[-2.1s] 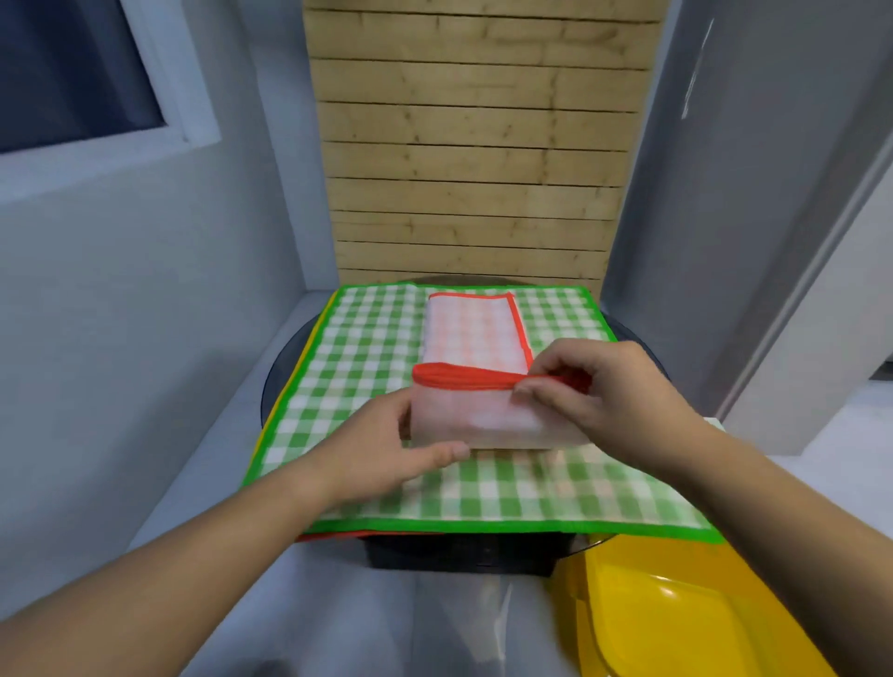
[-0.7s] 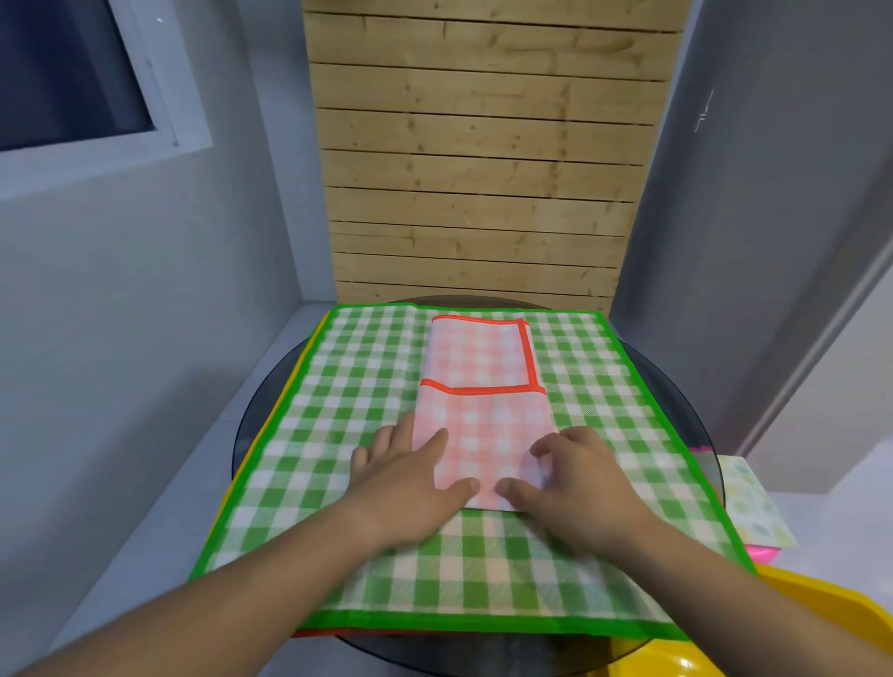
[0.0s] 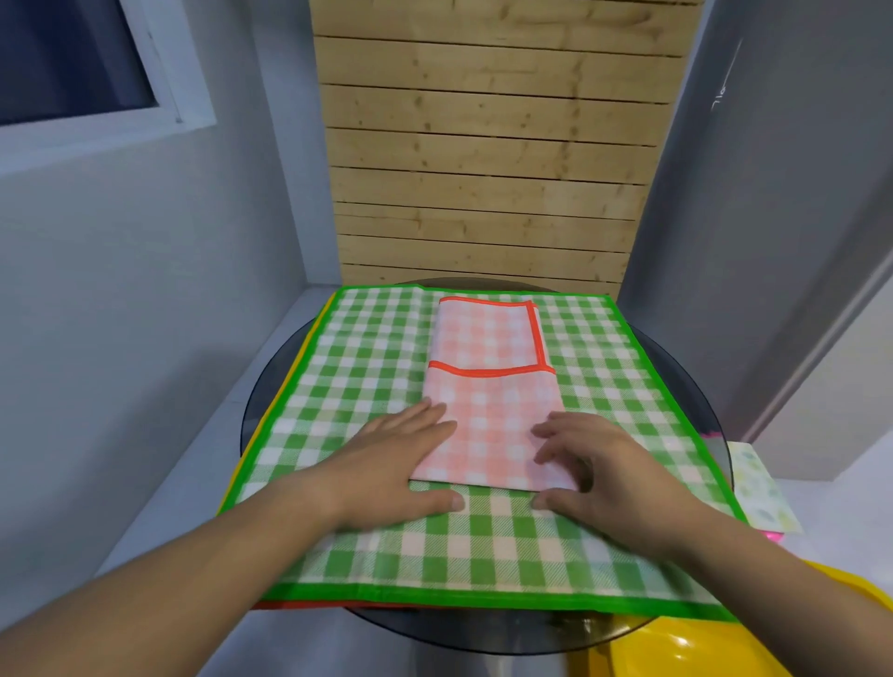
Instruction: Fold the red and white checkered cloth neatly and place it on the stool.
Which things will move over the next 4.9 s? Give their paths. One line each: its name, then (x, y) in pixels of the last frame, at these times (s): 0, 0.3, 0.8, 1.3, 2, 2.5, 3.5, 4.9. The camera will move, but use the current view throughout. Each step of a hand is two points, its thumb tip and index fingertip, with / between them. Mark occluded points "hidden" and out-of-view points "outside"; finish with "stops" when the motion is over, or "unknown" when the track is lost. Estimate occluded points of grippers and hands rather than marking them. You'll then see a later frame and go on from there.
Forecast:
red and white checkered cloth: (488, 395) (489, 392) (490, 384) (521, 387) (498, 397) (498, 398) (501, 400) outside
left hand: (462, 498)/(458, 413) (464, 496)/(461, 416) (469, 504)/(456, 383) (471, 411)/(473, 390) (460, 408)/(441, 384) (499, 429)/(464, 380) (464, 394)/(441, 366) outside/(824, 460)
right hand: (529, 505)/(531, 460) (531, 486)/(528, 465) (568, 429)/(551, 420) (574, 335)/(577, 311) (544, 421)/(551, 399) (506, 428)/(556, 410) (568, 378)/(576, 374) outside

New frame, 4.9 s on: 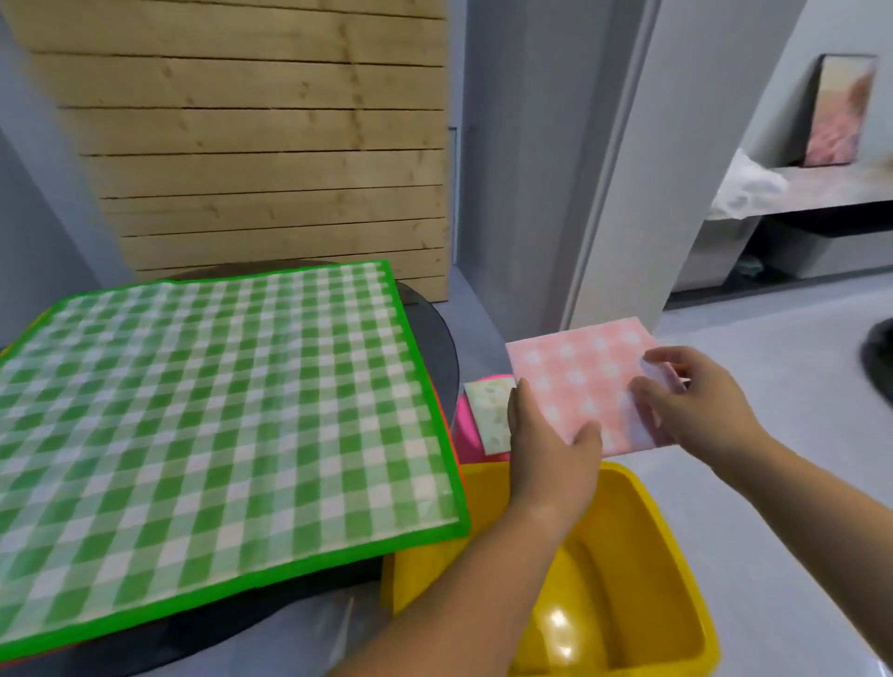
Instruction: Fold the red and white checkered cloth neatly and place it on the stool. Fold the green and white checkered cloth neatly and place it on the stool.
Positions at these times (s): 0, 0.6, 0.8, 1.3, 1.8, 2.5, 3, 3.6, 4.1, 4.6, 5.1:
red and white checkered cloth: (592, 387) (524, 399) (516, 402) stops
green and white checkered cloth: (209, 412) (209, 412) (209, 412) (209, 412) (209, 412) (209, 412) (209, 412) (250, 400) (244, 391) (240, 355) (286, 368)
left hand: (590, 422)/(527, 374) (519, 415)/(482, 390) (514, 418)/(481, 394) (509, 417)/(480, 392) (537, 421)/(505, 393) (220, 468)/(225, 420) (89, 647)/(133, 518) (85, 639)/(125, 522) (60, 597)/(96, 490) (7, 371)/(13, 369) (144, 288)/(142, 300)
right hand: (638, 375)/(644, 355) (557, 391)/(555, 383) (551, 392)/(548, 385) (541, 398)/(543, 386) (582, 386)/(580, 376) (310, 421)/(306, 416) (155, 635)/(167, 573) (126, 631)/(153, 593) (121, 568)/(123, 579) (98, 341)/(108, 344) (229, 272)/(245, 279)

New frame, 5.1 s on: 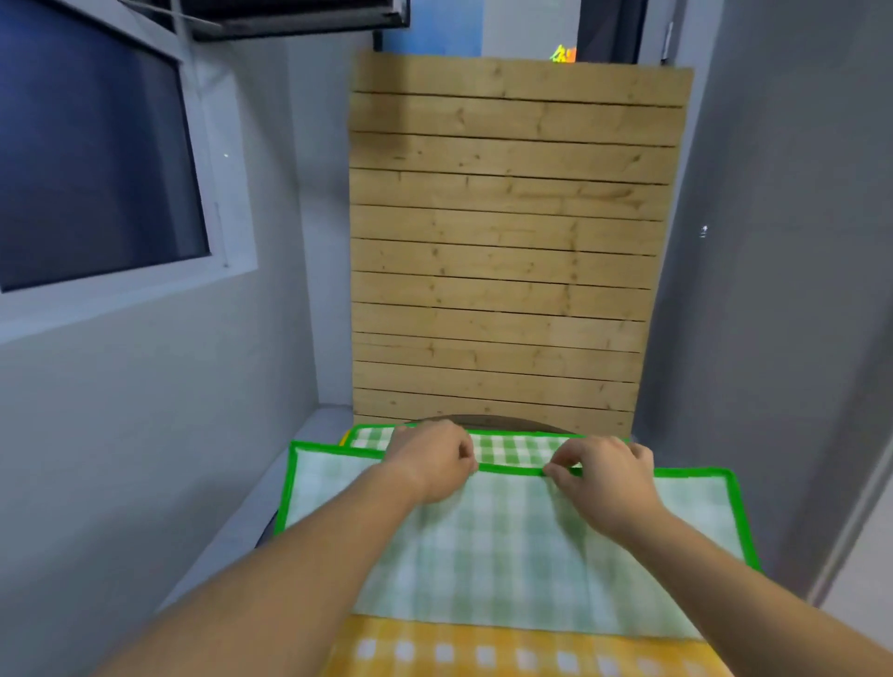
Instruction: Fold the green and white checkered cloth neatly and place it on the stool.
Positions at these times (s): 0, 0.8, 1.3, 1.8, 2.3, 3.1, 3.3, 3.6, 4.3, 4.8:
green and white checkered cloth: (505, 530) (501, 530) (495, 523) (492, 532) (501, 545) (509, 534) (507, 533) (508, 541) (508, 544) (515, 550)
left hand: (474, 458)/(465, 466) (466, 496)/(462, 493) (458, 579)/(447, 526) (468, 543)/(450, 514) (469, 539)/(452, 499) (489, 543)/(483, 481) (495, 582)/(482, 495) (482, 621)/(482, 551) (484, 586)/(467, 554) (491, 533)/(488, 488)
right hand: (546, 457)/(553, 463) (497, 576)/(503, 542) (490, 594)/(502, 542) (516, 444)/(519, 444) (496, 437)/(507, 430) (518, 476)/(527, 479) (519, 564)/(528, 564) (531, 628)/(535, 632) (531, 612)/(525, 602) (519, 532)/(521, 491)

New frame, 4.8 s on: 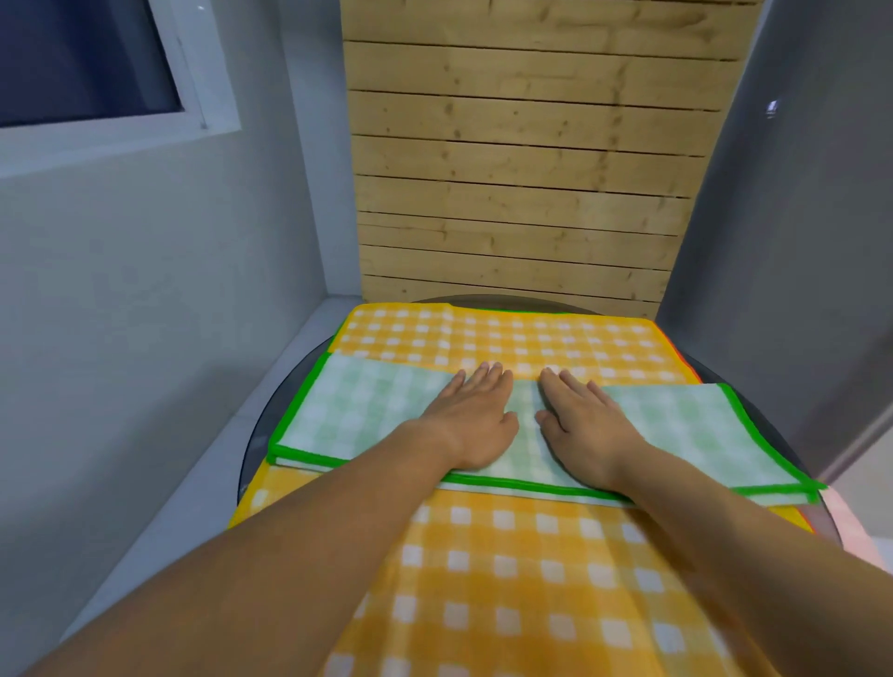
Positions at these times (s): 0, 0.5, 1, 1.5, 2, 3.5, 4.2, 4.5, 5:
green and white checkered cloth: (527, 430) (515, 432) (521, 433) (533, 435) (505, 492) (543, 543) (528, 459) (530, 414) (522, 415)
left hand: (510, 407)/(507, 364) (445, 375)/(411, 335) (513, 409)/(501, 367) (482, 386)/(468, 381) (457, 426)/(432, 432) outside/(531, 670) (475, 581)/(481, 480) (452, 442)/(461, 442) (463, 454)/(465, 441)
right hand: (541, 408)/(544, 368) (538, 406)/(539, 368) (624, 409)/(649, 378) (612, 432)/(596, 413) (605, 485)/(610, 519) outside (616, 480)/(613, 484) (613, 352)/(623, 344) (593, 464)/(587, 459)

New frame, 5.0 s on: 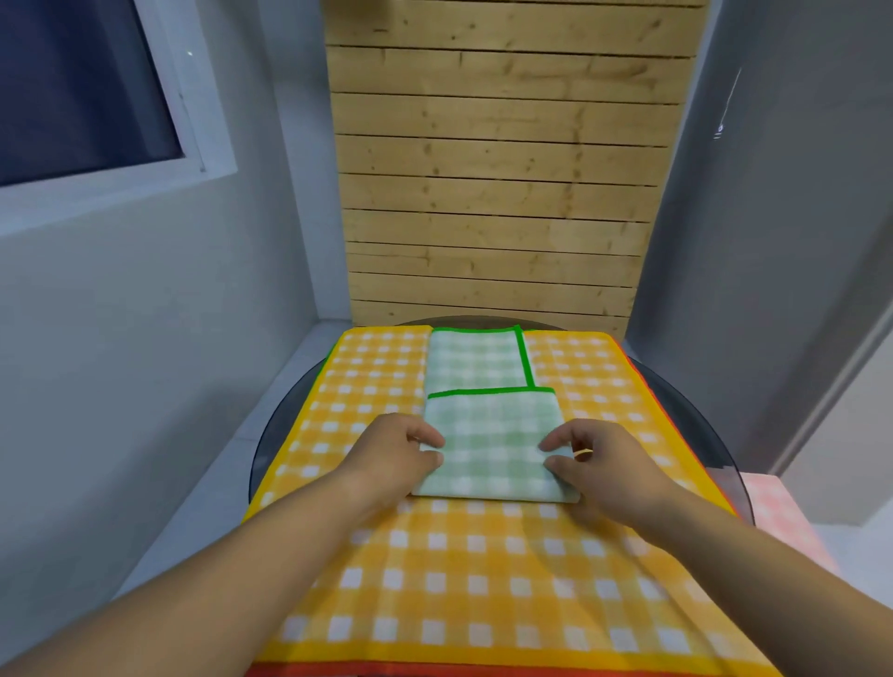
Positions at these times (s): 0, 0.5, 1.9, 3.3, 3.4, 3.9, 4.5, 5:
green and white checkered cloth: (488, 416) (509, 459) (501, 461) (498, 462) (498, 462) (497, 461) (493, 452) (515, 450)
left hand: (441, 452)/(443, 441) (482, 528)/(449, 462) (488, 567)/(451, 478) (460, 550)/(446, 474) (457, 554)/(447, 476) (486, 593)/(472, 468) (490, 588)/(471, 453) (452, 480)/(464, 450)
right hand: (547, 454)/(542, 450) (580, 499)/(560, 502) (555, 543)/(548, 491) (578, 547)/(571, 478) (580, 549)/(570, 479) (550, 568)/(547, 531) (557, 524)/(546, 517) (574, 386)/(569, 402)

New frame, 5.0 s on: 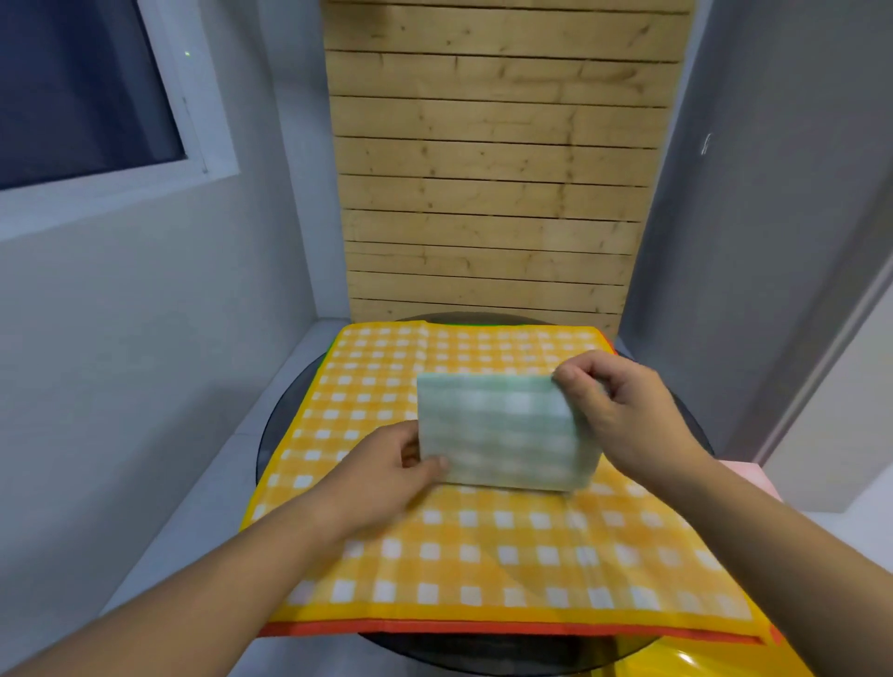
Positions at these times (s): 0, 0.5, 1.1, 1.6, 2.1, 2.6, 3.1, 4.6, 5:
green and white checkered cloth: (502, 430) (503, 426) (497, 429) (497, 429) (499, 433) (503, 433) (504, 436) outside (768, 511)
left hand: (445, 459)/(457, 432) (454, 443)/(446, 416) (451, 437)/(445, 400) (485, 457)/(483, 417) (454, 468)/(456, 426) (494, 410)/(489, 373) (497, 418)/(478, 380) outside/(846, 487) (773, 518)/(718, 472)
right hand: (555, 370)/(551, 384) (552, 441)/(557, 403) (535, 441)/(543, 442) (511, 457)/(541, 421) (555, 460)/(560, 425) (511, 409)/(511, 376) (512, 412)/(532, 379) outside (813, 511)/(819, 491)

